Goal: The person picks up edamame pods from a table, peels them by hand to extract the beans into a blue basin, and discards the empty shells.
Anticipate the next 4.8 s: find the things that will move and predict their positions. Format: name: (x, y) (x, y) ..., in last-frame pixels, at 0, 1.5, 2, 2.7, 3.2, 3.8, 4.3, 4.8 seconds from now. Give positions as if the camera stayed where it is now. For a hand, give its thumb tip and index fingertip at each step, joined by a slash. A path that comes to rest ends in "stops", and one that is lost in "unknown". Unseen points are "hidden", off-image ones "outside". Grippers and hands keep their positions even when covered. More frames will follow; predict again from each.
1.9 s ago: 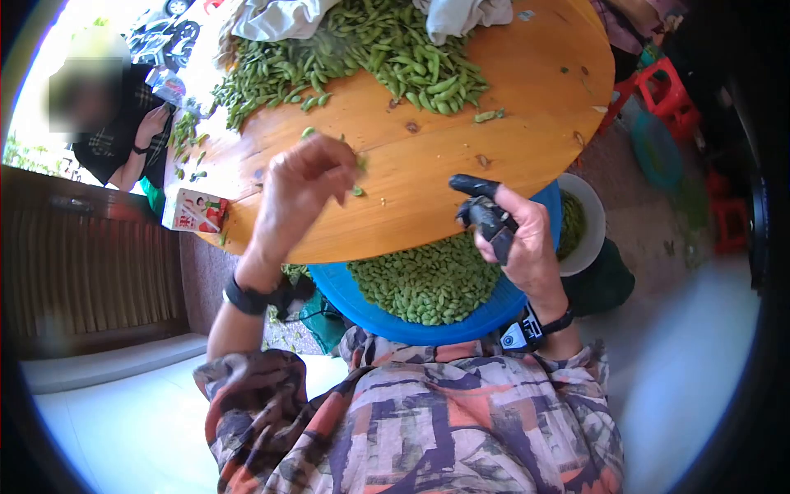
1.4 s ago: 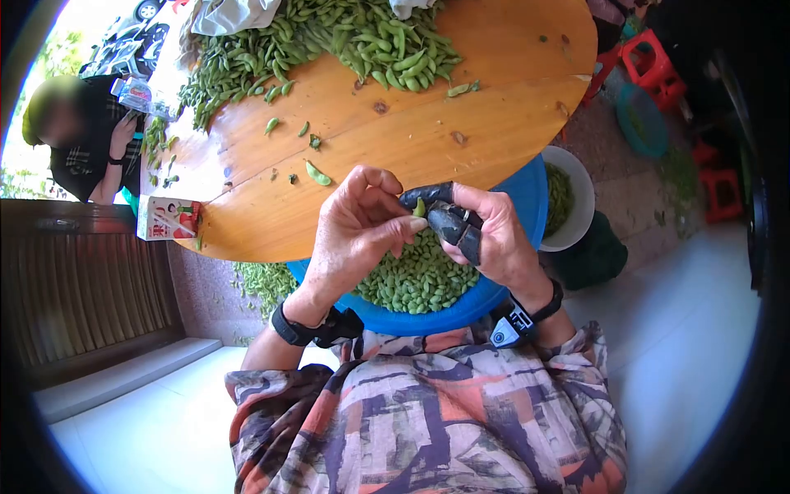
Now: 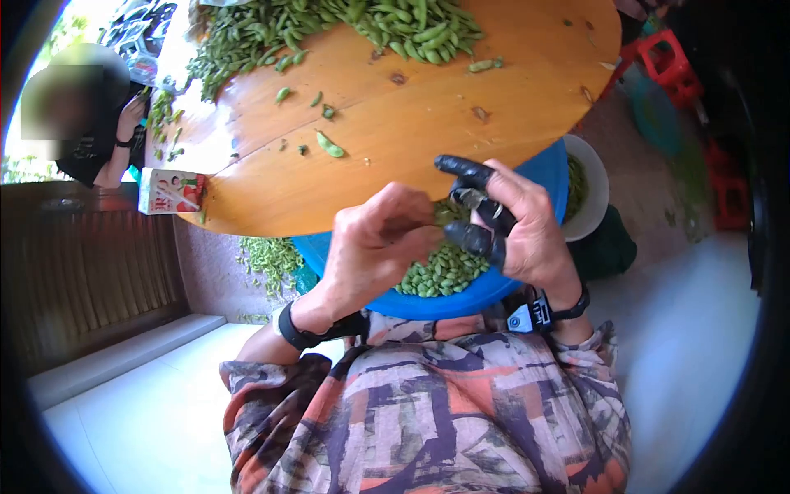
short green edamame pod: (283, 94) (437, 208) hidden hidden hidden hidden hidden hidden
left hand: (425, 239)/(427, 220) (423, 202)/(431, 213) (419, 255)/(416, 254) (399, 148)/(398, 112) (370, 129)/(341, 82) (454, 195)/(437, 108) (324, 120)/(289, 86) (391, 104)/(369, 47)
right hand: (466, 227)/(449, 173) (473, 224)/(439, 206) (527, 191)/(513, 157) (593, 175)/(585, 140) (585, 166)/(572, 131) (567, 159)/(551, 127) (582, 164)/(567, 134) (571, 161)/(556, 133)

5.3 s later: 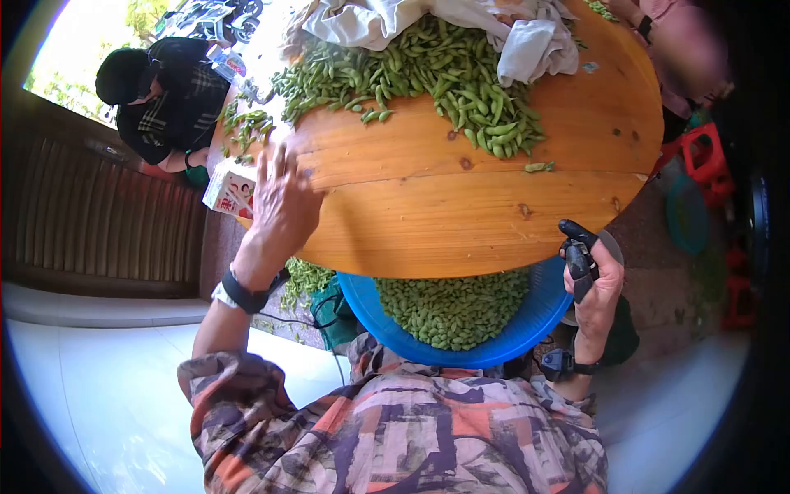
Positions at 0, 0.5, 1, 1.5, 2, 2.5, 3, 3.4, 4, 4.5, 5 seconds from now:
white patterned cloth: (426, 17) (426, 17) (426, 17) (426, 17) (451, 4) outside outside outside outside outside outside
bunch of green edamame pods: (490, 111) (490, 111) (503, 121) (458, 122) (471, 120) (471, 120) (471, 120) (471, 120) (462, 104) (483, 127) (465, 105)
left hand: (322, 192)/(301, 166) (427, 100)/(420, 65) (543, 126)/(536, 96) (427, 156)/(455, 144) (547, 66)/(535, 62) (512, 12)/outside (565, 88)/(569, 77) (558, 75)/(566, 61) (492, 67)/(499, 56) (576, 61)/(582, 39) (502, 59)/(501, 51)
right hand: (574, 249)/(568, 226) (584, 252)/(578, 233) (583, 254)/(579, 234) (594, 252)/(592, 232) (610, 235)/(607, 214) (598, 247)/(596, 226) (603, 253)/(599, 235) (600, 256)/(601, 238) (595, 267)/(593, 251) (601, 265)/(602, 247) (598, 271)/(597, 251)

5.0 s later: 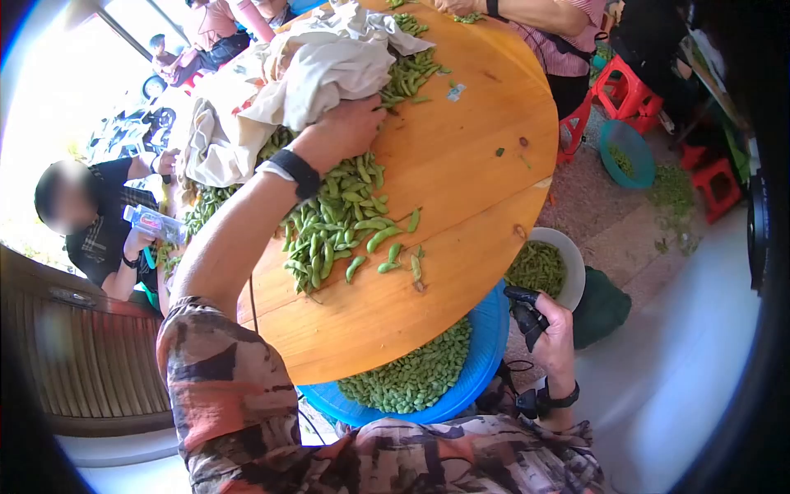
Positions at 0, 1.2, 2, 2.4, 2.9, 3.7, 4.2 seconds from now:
white patterned cloth: (296, 80) (283, 86) (298, 90) (287, 94) (291, 85) (300, 78) (294, 92)
bunch of green edamame pods: (336, 210) (336, 209) (346, 219) (350, 237) (347, 218) stops
left hand: (363, 137)/(362, 127) (361, 115)/(374, 97) (401, 131)/(402, 119) (381, 203)/(387, 198) (343, 111)/(346, 110) (412, 94)/(408, 91) (386, 153)/(391, 145)
right hand: (521, 313)/(514, 295) (519, 321)/(513, 299) (521, 306)/(513, 287) (515, 327)/(508, 312) (518, 321)/(509, 302) (520, 312)/(513, 289) (515, 322)/(508, 300)

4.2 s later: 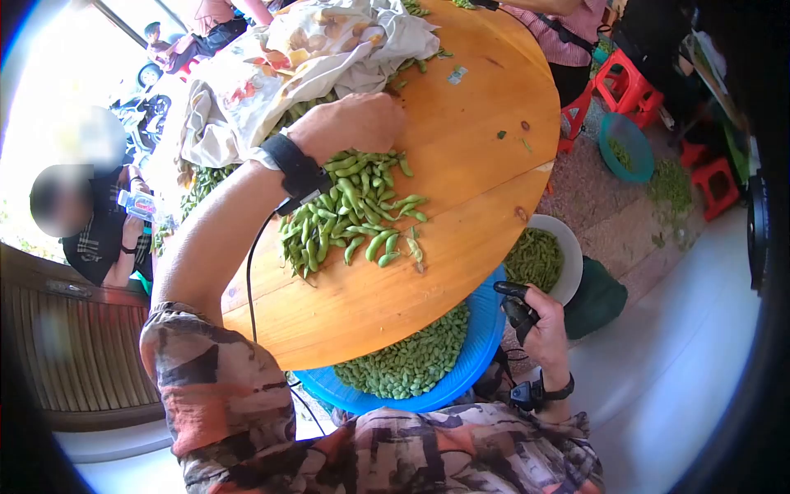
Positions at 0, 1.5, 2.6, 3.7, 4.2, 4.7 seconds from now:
bunch of green edamame pods: (346, 204) (328, 202) stops
plump green edamame pod: (388, 258) hidden (383, 255) (394, 288) (389, 291) (385, 302)
left hand: (384, 138)/(389, 131) (375, 212)/(377, 193) (365, 285)/(362, 271) (368, 296)/(369, 298) (378, 301)/(381, 300) (356, 299)/(362, 316)
right hand: (511, 311)/(504, 289) (449, 291)/(441, 264) (382, 269)/(357, 240) (410, 285)/(376, 285) (394, 312)/(379, 288) (394, 290)/(374, 301)

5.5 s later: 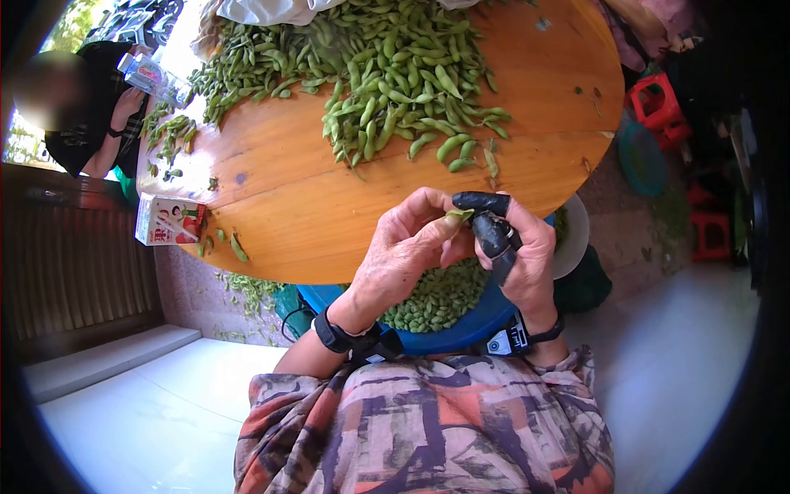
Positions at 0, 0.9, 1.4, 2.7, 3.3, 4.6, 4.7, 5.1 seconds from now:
plump green edamame pod: (458, 216) (471, 225) (496, 255) (481, 243) (473, 231) (450, 228) (453, 225) (453, 221)
left hand: (451, 216)/(457, 209) (467, 227)/(466, 239) (449, 309)/(455, 293) (471, 255)/(469, 278) (464, 255)/(468, 243) (437, 243)/(456, 244) (431, 244)/(458, 232) (451, 240)/(462, 234)
right hand: (483, 230)/(469, 204) (491, 231)/(476, 212) (527, 255)/(503, 228) (505, 272)/(487, 255) (494, 272)/(488, 252) (483, 271)/(476, 249) (481, 266)/(475, 245) (476, 267)/(481, 250)

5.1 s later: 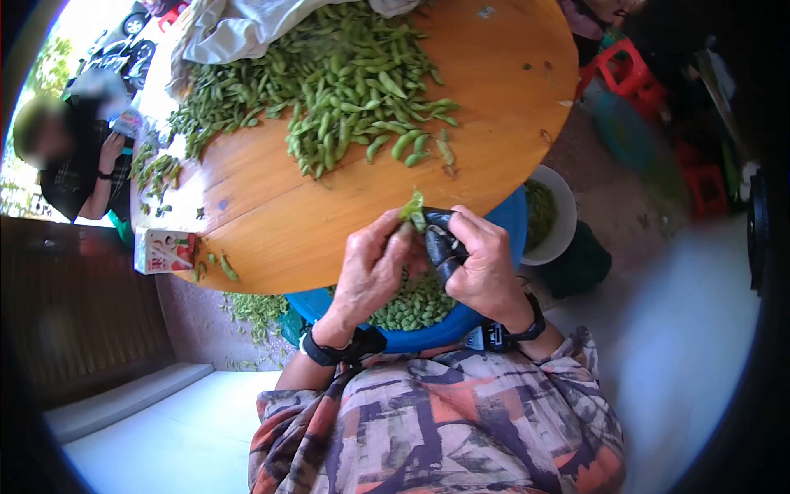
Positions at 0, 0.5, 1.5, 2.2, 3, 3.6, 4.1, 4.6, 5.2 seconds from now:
withered stringy edamame pod: (444, 149) (444, 149) (418, 163) (436, 199) (442, 250) hidden hidden hidden hidden
green edamame pod: (421, 144) (421, 144) (421, 144) (421, 144) (421, 144) (421, 144) (424, 141) (431, 205) (439, 215)
pale pod shell fragment: hidden hidden hidden hidden (453, 199) (444, 175) hidden hidden hidden
left hand: (413, 228)/(426, 222) (417, 224)/(426, 212) (410, 167)/(418, 157) (420, 217)/(407, 213) (407, 262)/(414, 256) (397, 184)/(397, 171) (416, 153)/(413, 140) (427, 209)/(428, 218) (425, 215)/(426, 223)
right hand: (444, 251)/(444, 233) (447, 256)/(437, 232) (520, 210)/(505, 184) (447, 217)/(448, 227) (450, 263)/(435, 239) (471, 198)/(452, 176) (613, 196)/(615, 179) (458, 228)/(431, 197) (453, 229)/(439, 206)

